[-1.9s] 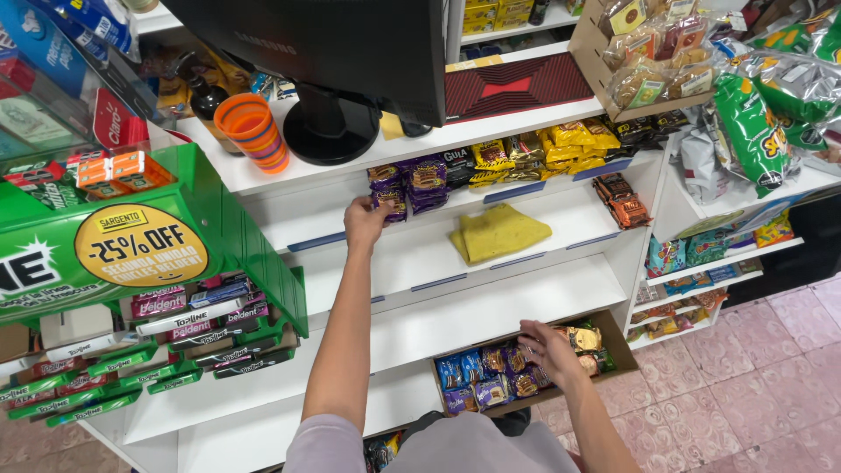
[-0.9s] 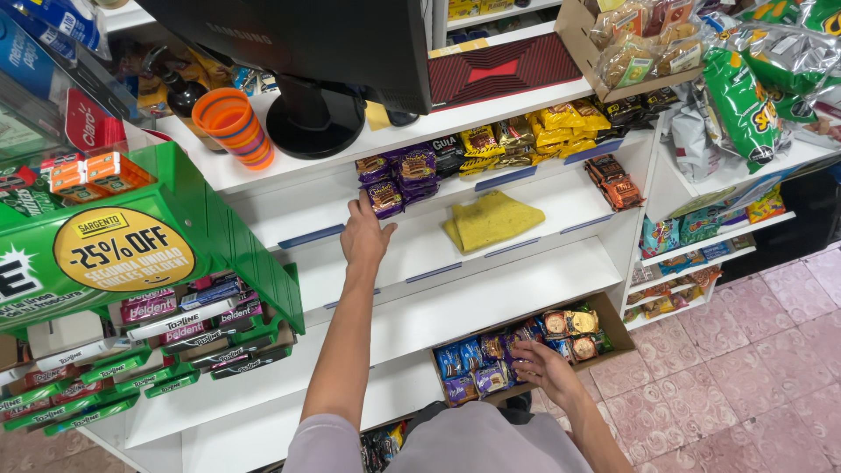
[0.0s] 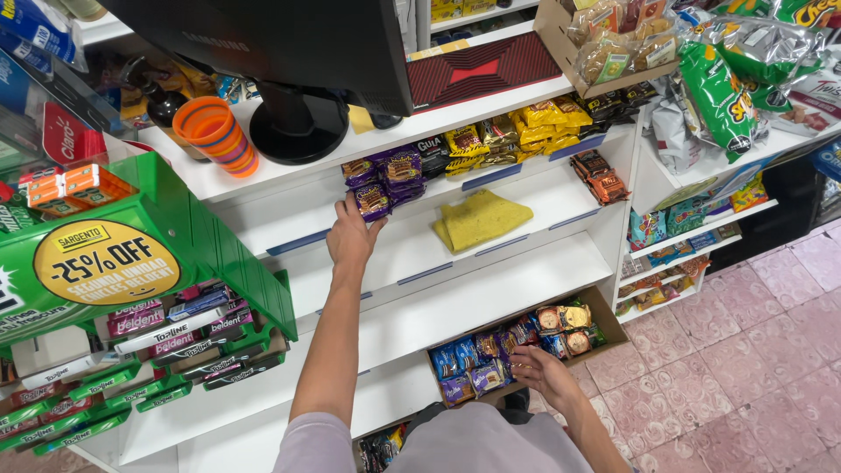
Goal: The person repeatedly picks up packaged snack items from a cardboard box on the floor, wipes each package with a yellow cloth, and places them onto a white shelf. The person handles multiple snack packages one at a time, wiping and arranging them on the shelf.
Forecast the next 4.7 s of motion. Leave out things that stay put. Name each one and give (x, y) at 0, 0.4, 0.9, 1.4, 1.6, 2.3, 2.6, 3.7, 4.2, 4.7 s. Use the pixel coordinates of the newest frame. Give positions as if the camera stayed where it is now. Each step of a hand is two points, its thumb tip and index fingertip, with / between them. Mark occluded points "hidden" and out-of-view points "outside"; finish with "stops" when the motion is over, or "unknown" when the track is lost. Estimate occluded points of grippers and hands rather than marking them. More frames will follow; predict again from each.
small purple snack packet: (372, 200) (369, 202) (369, 202) (369, 202) (369, 202) (499, 269) (607, 283) (584, 192) stops
small purple snack packet stack: (359, 172) (359, 172) (359, 172) (359, 178) (345, 183) (432, 272) (542, 209) (573, 166) (579, 166) (571, 166)
left hand: (388, 224)/(351, 200) (376, 214)/(333, 192) (362, 164)/(351, 179) (373, 169)/(354, 175) (360, 177)/(327, 188) (435, 273)/(423, 268) (562, 198)/(532, 211) (579, 161)/(558, 171) (581, 162)/(562, 170) (567, 166)/(558, 177)
right hand: (531, 354)/(515, 357) (527, 354)/(512, 355) (510, 348)/(493, 353) (456, 305)/(446, 309) (397, 239)/(403, 242) (499, 284)/(502, 286) (607, 299)/(607, 303) (591, 213)/(598, 213) (612, 219)/(600, 216) (626, 306)/(613, 314)

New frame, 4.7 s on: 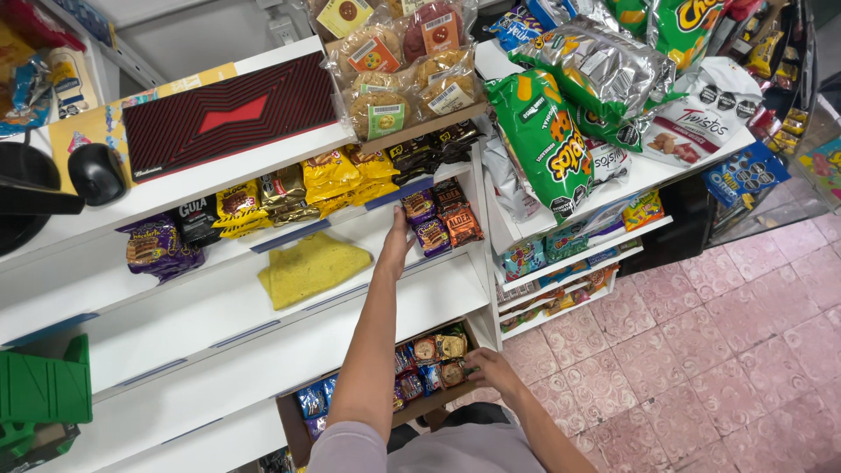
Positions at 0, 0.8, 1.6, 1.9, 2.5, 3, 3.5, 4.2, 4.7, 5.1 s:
purple snack packet: (150, 246) (150, 246) (151, 242) (140, 276) (271, 312) (410, 254) (410, 211) stops
purple snack packet: hidden hidden hidden (176, 279) (271, 301) (346, 319) (362, 348) (424, 263) (425, 234) (427, 232)
purple snack packet: hidden hidden hidden (182, 288) (263, 306) (346, 329) (364, 358) (394, 290) (388, 307) (415, 263)
left hand: (397, 213)/(407, 213) (113, 291)/(126, 283) (166, 243)/(151, 254) (158, 264)/(156, 263) (263, 296)/(266, 285) (329, 315)/(335, 311) (348, 345)/(354, 338) (390, 280)/(384, 274) (382, 303)/(366, 288) (409, 261)/(400, 253)
right hand: (473, 360)/(464, 366) (406, 355)/(401, 363) (260, 313)/(264, 312) (165, 270)/(205, 259) (296, 301)/(299, 287) (419, 252)/(425, 250) (415, 203)/(433, 195) (430, 266)/(441, 254) (433, 233)/(444, 223) (432, 265)/(434, 257)

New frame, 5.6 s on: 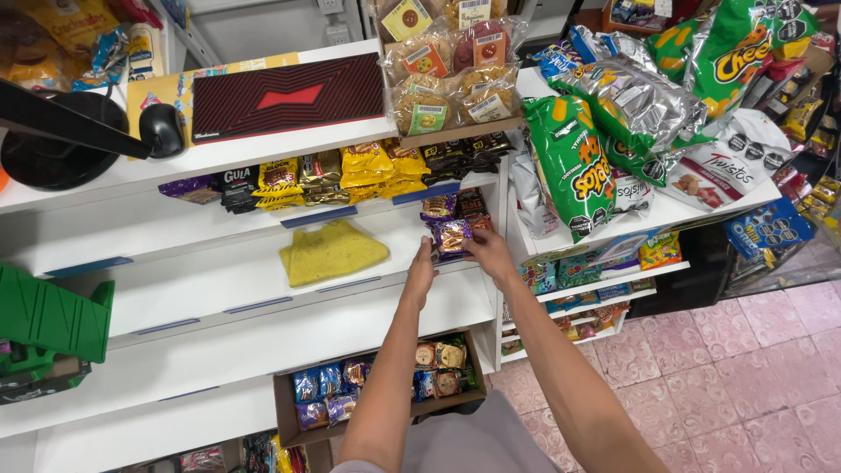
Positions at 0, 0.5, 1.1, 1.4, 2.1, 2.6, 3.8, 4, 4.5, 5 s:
purple snack packet stack: (191, 189) (191, 189) (191, 189) (191, 189) (191, 189) (191, 189) (184, 190) (190, 186) (178, 193) (214, 301)
left hand: (426, 242)/(432, 247) (441, 250)/(436, 245) (426, 222)/(419, 226) (445, 207)/(441, 215) (427, 203)/(437, 215) (428, 191)/(440, 208) (213, 211)/(180, 183) (223, 195)/(196, 174) (214, 206)/(185, 181) (227, 308)/(236, 291)
right hand: (455, 242)/(465, 235) (461, 241)/(470, 235) (460, 256)/(476, 229) (461, 263)/(472, 228) (457, 214)/(473, 207) (465, 218)/(472, 206) (416, 370)/(421, 367) (408, 392)/(412, 392) (380, 404)/(386, 402) (340, 382)/(343, 379)

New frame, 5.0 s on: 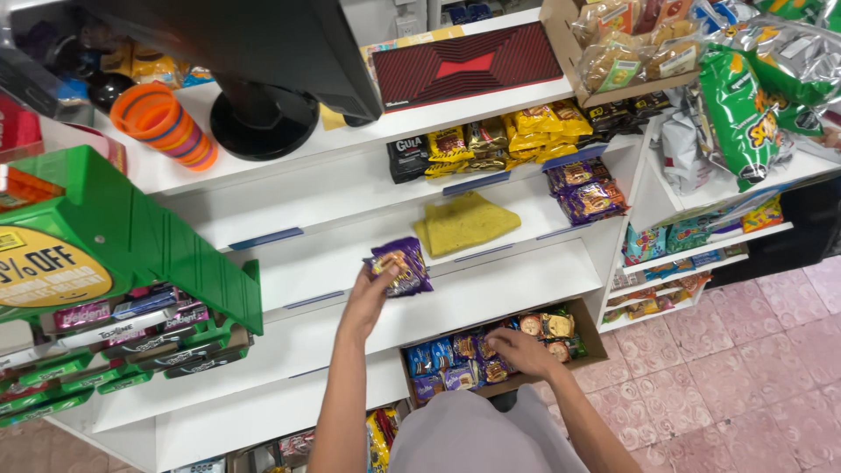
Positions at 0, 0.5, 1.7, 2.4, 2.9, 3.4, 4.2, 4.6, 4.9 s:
purple snack packet stack: (398, 267) (530, 206) (538, 187) stops
purple snack packet: hidden hidden hidden hidden hidden (489, 343) (485, 347) (488, 344) (478, 356)
left hand: (403, 275)/(393, 263) (528, 205)/(510, 213) (548, 205)/(518, 199) (538, 209)/(513, 192) (542, 249)/(527, 236) (457, 382)/(455, 382) (434, 440)/(440, 438) (428, 443)/(434, 440) (453, 403)/(444, 388)
right hand: (492, 347)/(485, 346) (568, 358)/(560, 362) (615, 353)/(604, 355) (625, 357)/(616, 363) (604, 357)/(597, 360) (563, 370)/(559, 368) (496, 362)/(482, 341) (504, 362)/(491, 340) (482, 365)/(491, 346)

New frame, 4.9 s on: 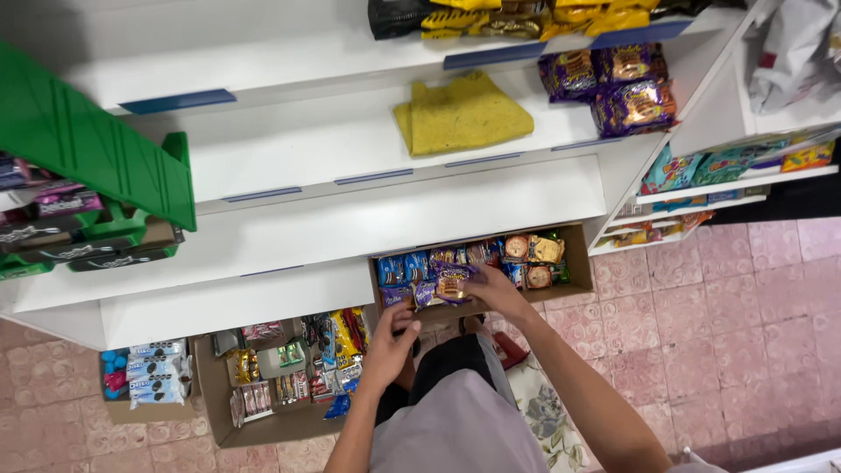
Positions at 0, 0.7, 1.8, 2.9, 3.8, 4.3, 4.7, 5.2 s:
yellow cloth: (463, 114) (457, 114) (543, 219) (576, 252) (453, 153) (446, 133) stops
purple snack packet: (453, 282) (465, 285) (512, 235) (558, 235) (427, 270) (453, 221) (541, 132) (556, 122)
left hand: (418, 330)/(410, 311) (457, 292)/(428, 284) (494, 232)/(509, 218) (586, 246)/(527, 212) (411, 278)/(414, 283) (445, 231)/(437, 228) (537, 141)/(529, 152) (550, 127)/(523, 125)
right hand: (456, 291)/(469, 269) (503, 146)/(481, 114) (536, 276)/(544, 262) (581, 222)/(554, 220) (479, 134)/(471, 119) (513, 225)/(505, 220) (549, 289)/(537, 293) (617, 286)/(600, 290)

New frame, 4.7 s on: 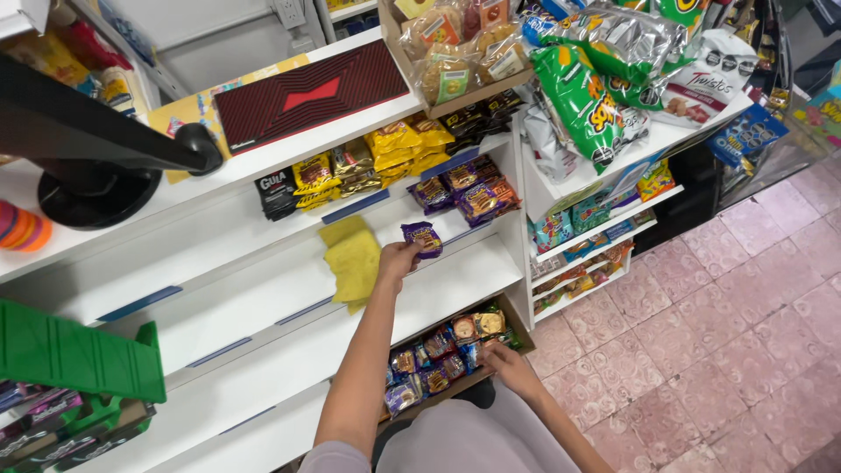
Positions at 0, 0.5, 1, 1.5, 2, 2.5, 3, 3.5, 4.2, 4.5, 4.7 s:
purple snack packet: (422, 239) (440, 226) (443, 224) stops
purple snack packet: (438, 380) (438, 380) (438, 380) (438, 380) (431, 376) (427, 381) (426, 378) (448, 361) (438, 327) (387, 353) (355, 372)
left hand: (425, 245)/(424, 254) (439, 229)/(423, 233) (437, 231)/(425, 233) (444, 298)/(448, 300) (441, 379)/(428, 373) (444, 400)/(435, 380) (441, 395)/(437, 373) (458, 374)/(457, 364) (410, 333)/(423, 320) (393, 353)/(393, 351) (357, 375)/(342, 389)
right hand: (485, 357)/(478, 364) (541, 336)/(533, 344) (535, 337)/(529, 343) (528, 338)/(523, 345) (537, 350)/(534, 358) (550, 375)/(552, 382) (549, 370)/(549, 376) (504, 344)/(501, 344) (452, 343)/(438, 330) (404, 339)/(402, 340) (378, 266)/(389, 253)

